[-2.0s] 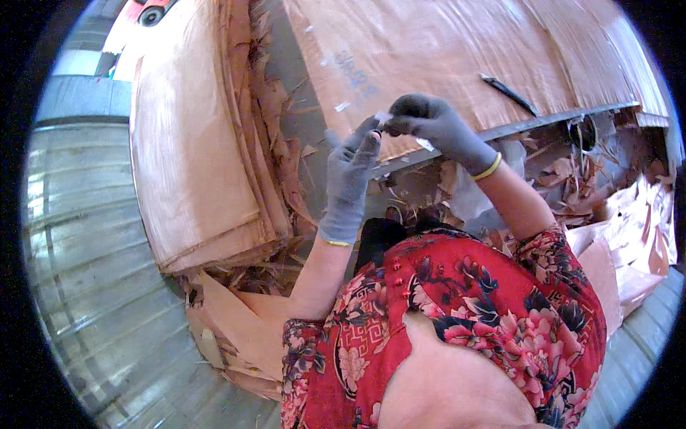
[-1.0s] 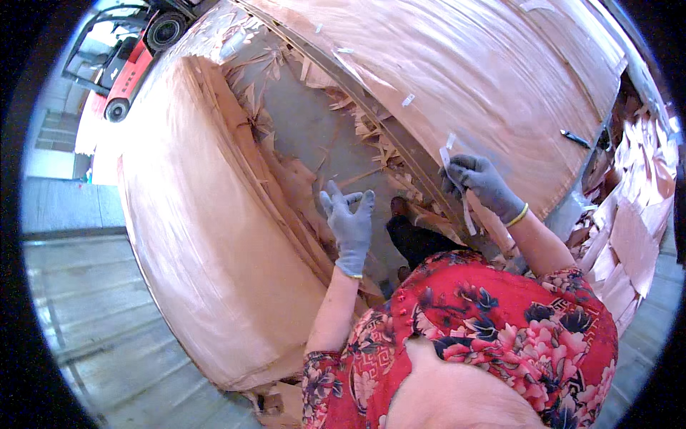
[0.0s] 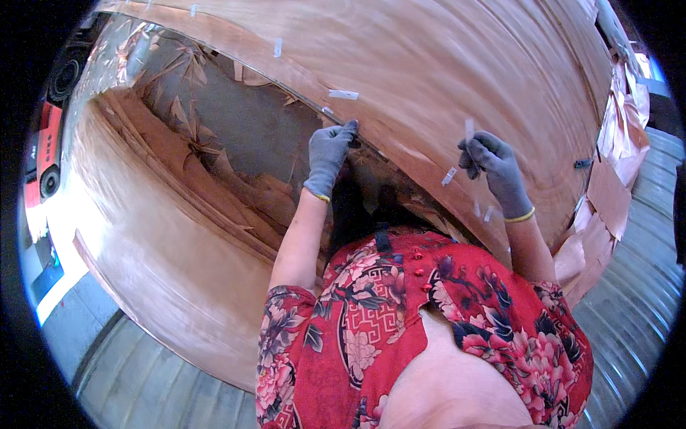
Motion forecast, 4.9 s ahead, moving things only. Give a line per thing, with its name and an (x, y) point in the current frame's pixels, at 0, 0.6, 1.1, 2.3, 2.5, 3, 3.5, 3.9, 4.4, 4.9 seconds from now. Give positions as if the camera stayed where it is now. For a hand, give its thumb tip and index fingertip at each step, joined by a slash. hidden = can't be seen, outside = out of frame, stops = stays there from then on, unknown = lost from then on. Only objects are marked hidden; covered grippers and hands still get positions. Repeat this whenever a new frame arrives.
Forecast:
long white tape strip: (472, 161) (335, 118) (322, 73) (396, 113) (364, 119) (380, 126) (413, 146) (439, 163) (477, 196) (455, 248)
small white tape piece: hidden hidden hidden hidden (328, 95) (355, 92) stops
left hand: (353, 123)/(351, 138) (355, 127)/(354, 138) (364, 126)/(359, 143) (362, 122)/(344, 94) (362, 118)/(349, 93) (354, 141)/(310, 105) (395, 152)/(390, 122) (381, 136)/(377, 107) (333, 111)/(318, 75) (345, 104)/(340, 62)
right hand: (471, 141)/(463, 148) (345, 114)/(354, 109) (323, 84)/(334, 75) (359, 96)/(370, 98) (375, 119)/(378, 119) (382, 124)/(394, 121) (401, 135)/(406, 134) (440, 164)/(444, 177) (477, 203)/(471, 199) (463, 259)/(462, 253)

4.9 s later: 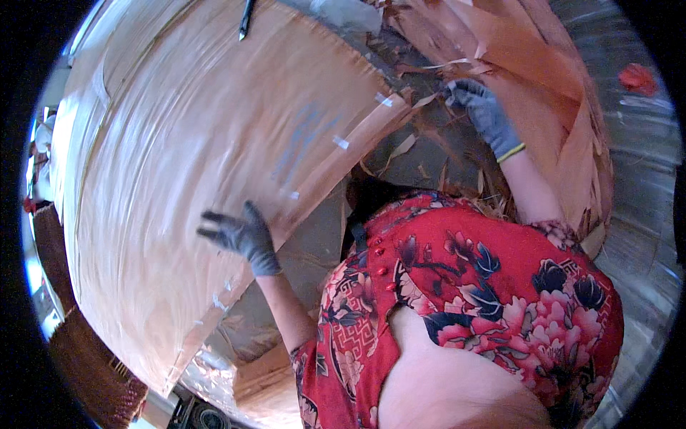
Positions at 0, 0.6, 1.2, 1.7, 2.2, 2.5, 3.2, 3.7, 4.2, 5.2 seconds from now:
long white tape strip: (437, 94) (448, 113) (416, 91) (397, 93) (397, 95) (398, 100) (362, 100) (385, 115) (272, 98) (175, 247)
left hand: (250, 200)/(207, 211) (292, 172)/(255, 163) (263, 194)/(232, 186) (276, 183)/(238, 174) unknown
right hand: (454, 90)/(448, 86) (459, 114)/(451, 111) (437, 106)/(427, 101) (431, 76)/(425, 76) (436, 85)/(427, 78) (429, 80)/(418, 71) (385, 76)/(375, 73) (428, 89)/(421, 90) (302, 75)/(282, 66) (181, 219)/(179, 214)

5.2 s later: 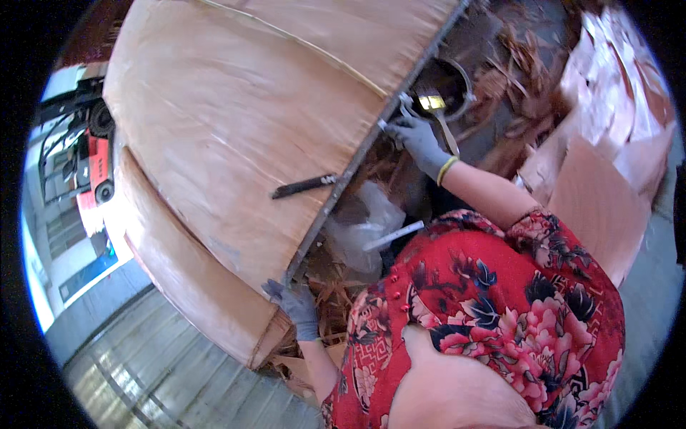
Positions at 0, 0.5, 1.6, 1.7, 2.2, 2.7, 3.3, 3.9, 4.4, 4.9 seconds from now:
black utility knife: (303, 187) (303, 187) (293, 179) (291, 181) (287, 172) (286, 172) (290, 178) (289, 158) (337, 179) (347, 92)
narrow veneer scrap strip: hidden outside outside outside outside outside outside (534, 32) hidden hidden
long white tape strip: (384, 125) (383, 139) (383, 139) (383, 139) (383, 139) (383, 139) (383, 139) (383, 139) (383, 139) hidden
left hand: (305, 283)/(275, 278) (316, 202)/(305, 180) (293, 177)/(288, 174) (293, 177)/(289, 174) (289, 168)/(285, 167) (293, 162)/(287, 165) (292, 176)/(287, 172) (291, 159)/(291, 158) (352, 184)/(347, 170) (323, 236)/(289, 237)
right hand: (388, 127)/(388, 125) (400, 137)/(412, 130) (275, 2)/outside (272, 2)/outside (368, 13)/(367, 12) outside (279, 4)/(277, 3) (525, 85)/(524, 75) (370, 204)/(362, 201) (353, 113)/(346, 110)

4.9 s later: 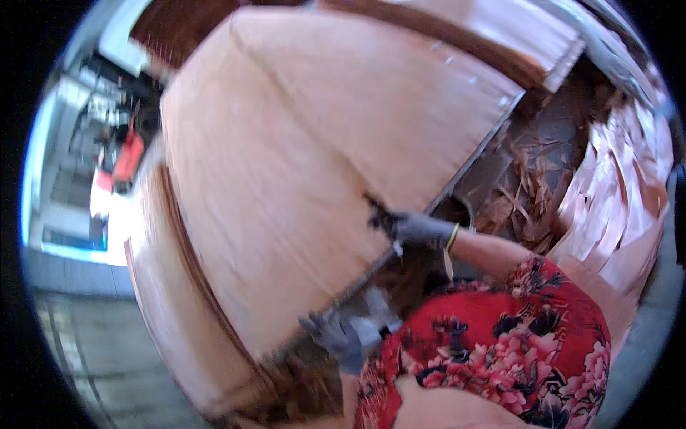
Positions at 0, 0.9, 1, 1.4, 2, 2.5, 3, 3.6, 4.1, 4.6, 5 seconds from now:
black utility knife: (379, 210) (436, 224) (442, 229) (458, 251) (460, 241) (461, 232) (409, 235) (419, 240) (401, 237) (407, 214) (423, 190)
large wood veneer sheet: (305, 150) (305, 150) (305, 150) (304, 213) (290, 211) (290, 191) (323, 137) (338, 136) (337, 156) (401, 143) (408, 135)
long thin bamboo stick: (303, 127) (337, 167) (341, 173) (338, 183) (330, 178) (373, 180) (377, 225) (405, 250) hidden hidden hidden
left hand: (338, 319)/(312, 314) (295, 331)/(270, 344) (292, 328)/(268, 342) (304, 332)/(275, 338) (293, 320)/(275, 332) (266, 308)/(260, 310) (348, 181)/(332, 163) (401, 202)/(396, 184) (301, 301)/(293, 292) (315, 319)/(312, 313) (332, 293)/(336, 289)
right hand: (382, 231)/(376, 225) (436, 235)/(435, 239) (442, 242)/(440, 246) (454, 265)/(455, 268) (454, 260)/(454, 264) (458, 244)/(457, 247) (413, 253)/(408, 249) (423, 259)/(419, 258) (407, 256)/(405, 233) (422, 239)/(416, 238) (432, 216)/(427, 218)

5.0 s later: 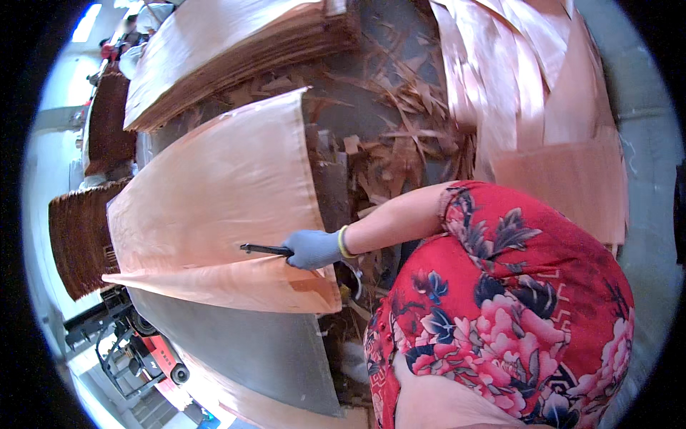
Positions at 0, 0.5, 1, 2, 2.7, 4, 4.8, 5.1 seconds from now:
black utility knife: (267, 250) (272, 119) outside outside outside outside outside outside
large wood veneer sheet: (220, 214) (208, 190) (196, 55) outside outside outside (315, 3) (322, 1)
left hand: (322, 335)/(325, 325) (323, 297)/(329, 282) (312, 131)/(317, 119) (268, 22)/(268, 30) outside/(282, 5) outside outside outside/(335, 0)
right hand: (295, 259)/(297, 257) (292, 139)/(301, 144) outside outside outside outside outside outside

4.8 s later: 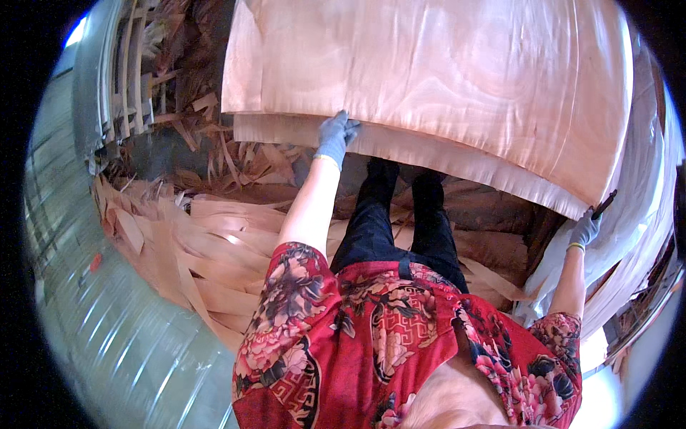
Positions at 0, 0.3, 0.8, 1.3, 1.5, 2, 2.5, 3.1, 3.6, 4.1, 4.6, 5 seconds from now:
black utility knife: (603, 206) (601, 198) (596, 202) (593, 201) (592, 201) (566, 257) (558, 335) (567, 172) (479, 59) (309, 42) (112, 84) (95, 104)
large wood veneer sheet: (429, 59) (431, 70) (423, 70) (420, 74) (422, 71) outside outside outside stops
long thin bamboo stick: hidden hidden hidden hidden hidden (614, 147) (630, 197) (575, 27) outside outside (75, 58) (76, 65)
left hand: (343, 105)/(349, 110) (342, 104)/(343, 104) (328, 109)/(333, 112) (324, 111)/(329, 113) (326, 110)/(331, 113) (375, 116)/(361, 113) (360, 139)/(349, 131) (304, 193)/(296, 180) (247, 224)/(245, 221) (223, 215)/(225, 212) (171, 211)/(175, 207) (131, 207)/(136, 203)
right hand: (591, 207)/(597, 205) (588, 198)/(592, 195) (583, 202)/(586, 198) (580, 200)/(583, 198) (580, 202)/(586, 199) (563, 259)/(563, 260) (557, 336)/(562, 333) (548, 175)/(543, 174) (471, 93)/(480, 87) (290, 71)/(297, 72) (111, 103)/(116, 101) (95, 126)/(97, 126)

